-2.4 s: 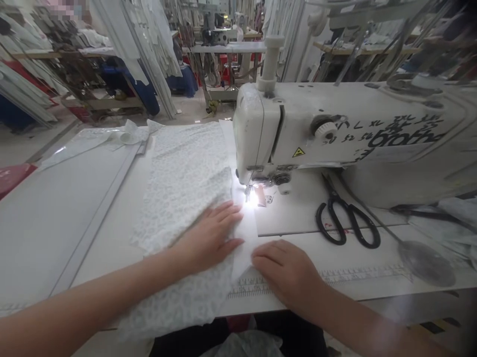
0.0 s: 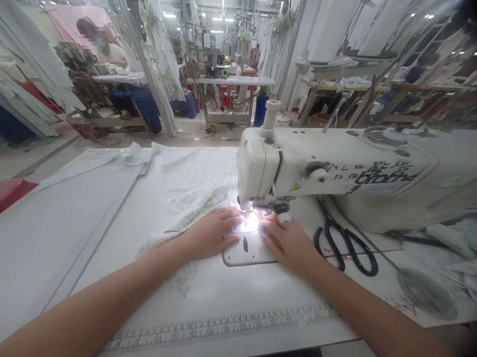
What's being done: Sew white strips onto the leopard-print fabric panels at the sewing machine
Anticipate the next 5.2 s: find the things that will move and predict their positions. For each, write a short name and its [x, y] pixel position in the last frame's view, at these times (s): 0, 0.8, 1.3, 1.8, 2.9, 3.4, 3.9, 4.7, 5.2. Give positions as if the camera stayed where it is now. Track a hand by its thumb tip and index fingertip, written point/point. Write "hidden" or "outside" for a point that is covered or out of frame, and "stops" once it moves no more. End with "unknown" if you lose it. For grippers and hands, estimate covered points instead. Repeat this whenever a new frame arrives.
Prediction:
leopard-print fabric panel: [195, 193] [84, 217] [66, 255] [132, 206] [158, 203] [162, 203] [153, 205] [142, 216] [143, 208]
white fabric strip: [238, 203] [80, 263] [56, 320] [117, 243] [147, 237] [153, 234] [144, 234] [133, 242] [106, 247]
left hand: [238, 238]/[247, 224] [195, 233]/[207, 227] [215, 233]/[216, 213] [233, 199]/[234, 197] [242, 231]/[250, 227] [241, 228]/[249, 224] [241, 239]/[252, 238] [238, 231]/[245, 230] [238, 219]/[247, 213]
right hand: [265, 235]/[260, 229] [182, 254]/[190, 219] [226, 354]/[214, 299] [258, 260]/[249, 238] [258, 260]/[252, 234] [257, 259]/[252, 231] [259, 266]/[252, 238] unknown

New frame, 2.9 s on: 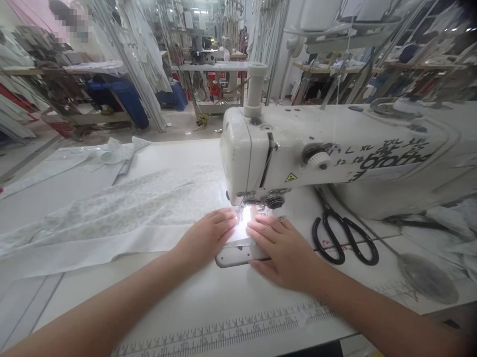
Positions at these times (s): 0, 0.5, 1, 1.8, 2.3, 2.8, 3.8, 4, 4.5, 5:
leopard-print fabric panel: [134, 206] [139, 206] [128, 209] [118, 223] [122, 212] outside outside outside outside outside
white fabric strip: [123, 247] [130, 243] [118, 244] [109, 252] [81, 260] hidden outside outside outside outside
black scissors: [339, 230] [339, 230] [339, 230] hidden hidden [287, 316] outside outside outside outside
left hand: [234, 229]/[243, 224] [234, 226]/[242, 221] [234, 239]/[246, 236] [229, 231]/[237, 228] [231, 216]/[240, 209] outside/[174, 348] outside outside outside outside

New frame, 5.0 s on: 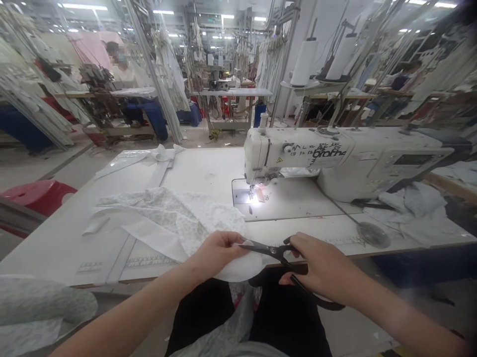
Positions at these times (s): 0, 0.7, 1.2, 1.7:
leopard-print fabric panel: [179, 218] [174, 216] [162, 209] [182, 262]
white fabric strip: [160, 241] [154, 238] [147, 234] [134, 298]
black scissors: [283, 256] [321, 205] stops
left hand: [252, 248]/[249, 254] [225, 240]/[234, 227] [248, 240]/[258, 240] [274, 335]/[273, 334]
right hand: [279, 275]/[298, 265] [253, 241]/[250, 228] [254, 243]/[256, 235] [267, 341]/[260, 284]

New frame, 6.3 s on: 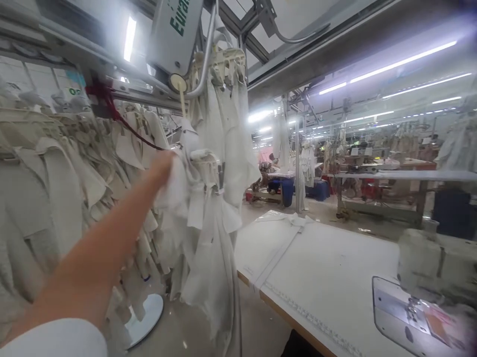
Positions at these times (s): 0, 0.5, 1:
leopard-print fabric panel: hidden [354, 316] [305, 329]

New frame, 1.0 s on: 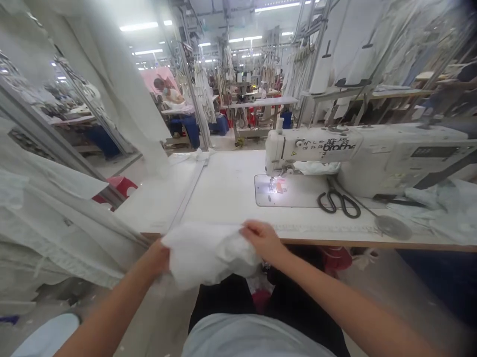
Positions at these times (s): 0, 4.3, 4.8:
leopard-print fabric panel: [211, 253] [250, 203] [250, 203]

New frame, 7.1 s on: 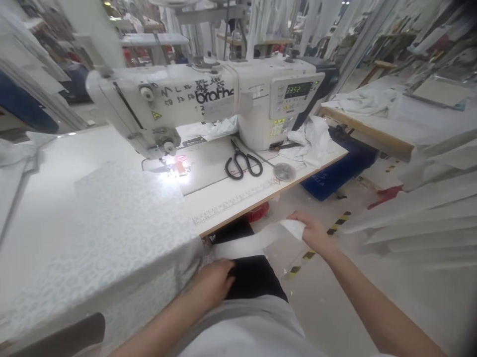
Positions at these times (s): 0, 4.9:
white fabric strip: [257, 241] [174, 218]
left hand: [237, 275]/[241, 258] [162, 188]/[165, 177]
right hand: [286, 226]/[285, 229] [189, 263]/[185, 271]

